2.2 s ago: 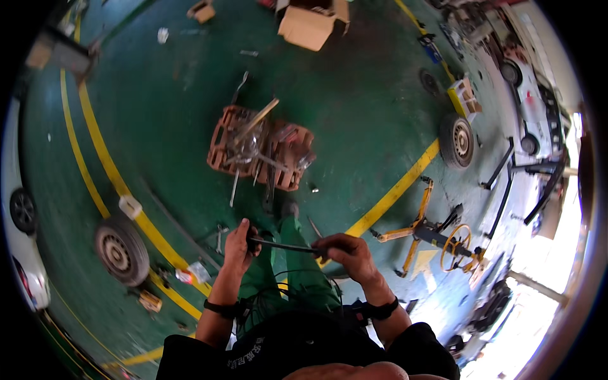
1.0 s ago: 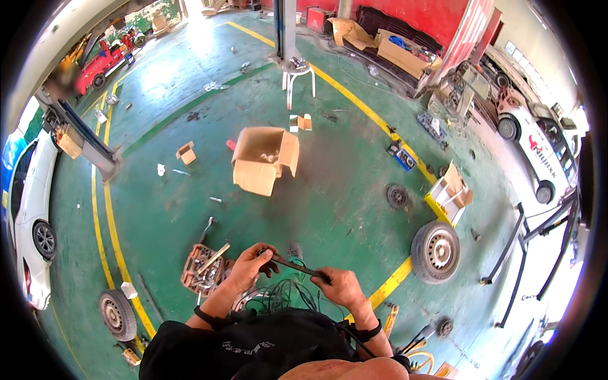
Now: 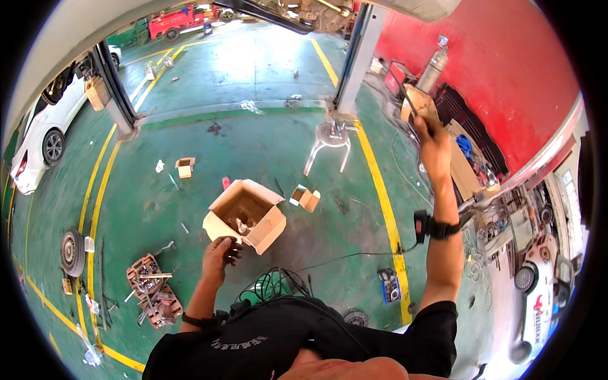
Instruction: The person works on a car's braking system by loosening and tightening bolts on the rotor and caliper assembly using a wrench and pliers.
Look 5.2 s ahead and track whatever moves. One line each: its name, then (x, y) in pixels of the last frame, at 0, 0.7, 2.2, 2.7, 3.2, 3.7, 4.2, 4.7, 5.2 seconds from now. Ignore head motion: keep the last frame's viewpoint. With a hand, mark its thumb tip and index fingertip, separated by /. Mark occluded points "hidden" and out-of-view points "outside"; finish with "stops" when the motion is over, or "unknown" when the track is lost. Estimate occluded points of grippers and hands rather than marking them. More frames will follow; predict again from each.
long black-handled ratchet wrench: (410, 103) hidden hidden hidden (391, 10) (380, 19) (345, 17) (328, 13) (366, 7)
left hand: (228, 239)/(235, 240) (239, 163)/(244, 165) (351, 11)/(353, 3) outside (349, 2)/outside (347, 6)/outside (350, 8)/outside (325, 6)/outside (337, 6)/outside
right hand: (416, 120)/(417, 122) (384, 28)/(383, 30) (337, 19)/(330, 16) (342, 21)/(340, 15) (399, 13)/(394, 11) (396, 25)/(385, 22) (356, 7)/(354, 8) (347, 4)/(346, 6) (386, 16)/(378, 17)

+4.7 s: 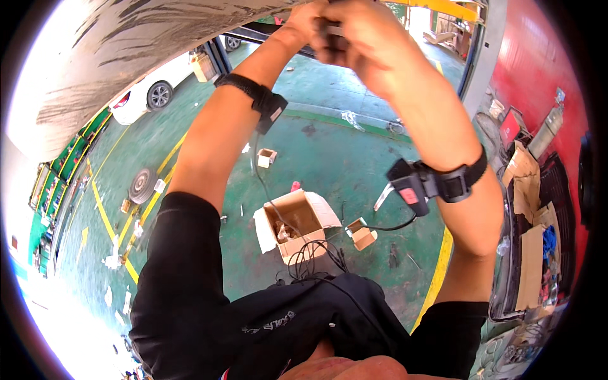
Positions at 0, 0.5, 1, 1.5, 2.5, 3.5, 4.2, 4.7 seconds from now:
long black-handled ratchet wrench: (333, 31) (412, 15) (417, 20) (407, 27) (407, 22) (411, 28) (412, 23) (412, 20)
left hand: (352, 19)/outside (364, 18)/outside (374, 26)/outside (374, 28)/(365, 1) (375, 35)/(369, 3) (376, 32)/(374, 2) (350, 214)/(359, 214) (232, 214)/(237, 214)
right hand: (320, 15)/(315, 21) (444, 31)/(437, 33) (445, 35)/(439, 39) (431, 39)/(441, 62) (426, 45)/(436, 53) (434, 38)/(450, 59) (430, 41)/(448, 52) (427, 28)/(461, 50)

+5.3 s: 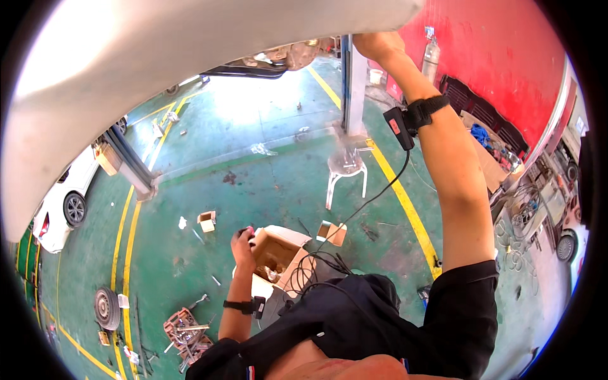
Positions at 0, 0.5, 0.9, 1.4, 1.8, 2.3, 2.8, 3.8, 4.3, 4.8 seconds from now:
long black-handled ratchet wrench: (339, 30) (342, 32) (327, 33) (330, 36) (328, 38) (335, 39) (332, 38) (331, 34) (338, 28) (330, 46)
left hand: (249, 229)/(252, 228) (278, 212)/(278, 212) (294, 172)/(292, 172) (351, 35)/(361, 40) (352, 35)/(364, 41) (361, 34)/(369, 40) (356, 35)/(372, 42) (292, 152)/(306, 156) (225, 297)/(235, 295) outside/(255, 379)
right hand: (350, 26)/(360, 29) (356, 34)/(367, 48) (347, 36)/(348, 44) (351, 45)/(354, 54) (350, 48)/(351, 57) (352, 49)/(354, 57) (350, 54)/(353, 58) (351, 42)/(365, 55) (354, 31)/(368, 46) (336, 68)/(335, 76)

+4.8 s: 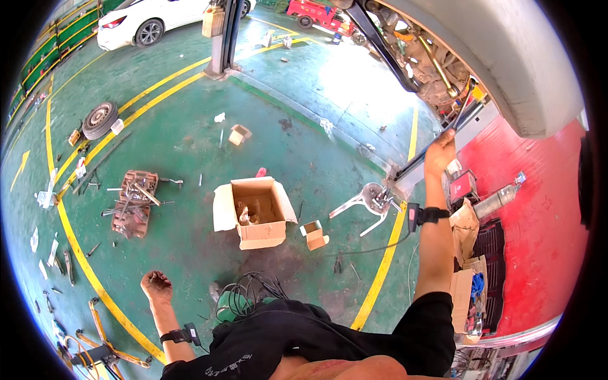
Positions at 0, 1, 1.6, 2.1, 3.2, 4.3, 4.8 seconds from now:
long black-handled ratchet wrench: (461, 112) (293, 215) (259, 197) (247, 256) (233, 303) (288, 326) (343, 292)
left hand: (151, 272)/(153, 273) (102, 268)/(103, 269) (96, 220)/(96, 222) (98, 184)/(97, 185) (111, 170)/(112, 173) (205, 179)/(204, 184) (390, 104)/(396, 91)
right hand: (451, 129)/(443, 134) (291, 223)/(289, 225) (259, 203)/(255, 209) (242, 263)/(236, 266) (229, 304)/(214, 305) (277, 336)/(262, 336) (337, 302)/(321, 306)

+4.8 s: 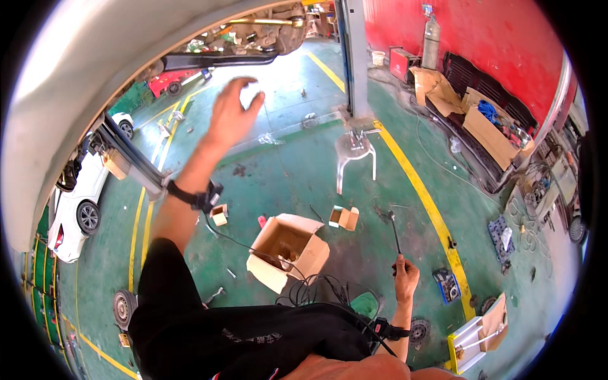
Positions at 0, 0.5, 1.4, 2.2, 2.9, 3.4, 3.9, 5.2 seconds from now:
long black-handled ratchet wrench: (397, 242) (387, 164) (317, 14) (316, 12) (320, 18) (316, 18) (315, 16) hidden
left hand: (260, 94)/(253, 79) (262, 35)/(247, 32) (245, 37)/(236, 39) (244, 39)/(237, 40) (256, 47)/(254, 20) (285, 37)/(271, 24) (253, 34)/(251, 19) (255, 22)/(239, 18)
right hand: (401, 255)/(394, 268) (400, 174)/(401, 186) (337, 18)/(341, 25) (337, 17)/(344, 19) (344, 25)/(352, 32) (333, 28)/(337, 29) (333, 28)/(336, 28) unknown

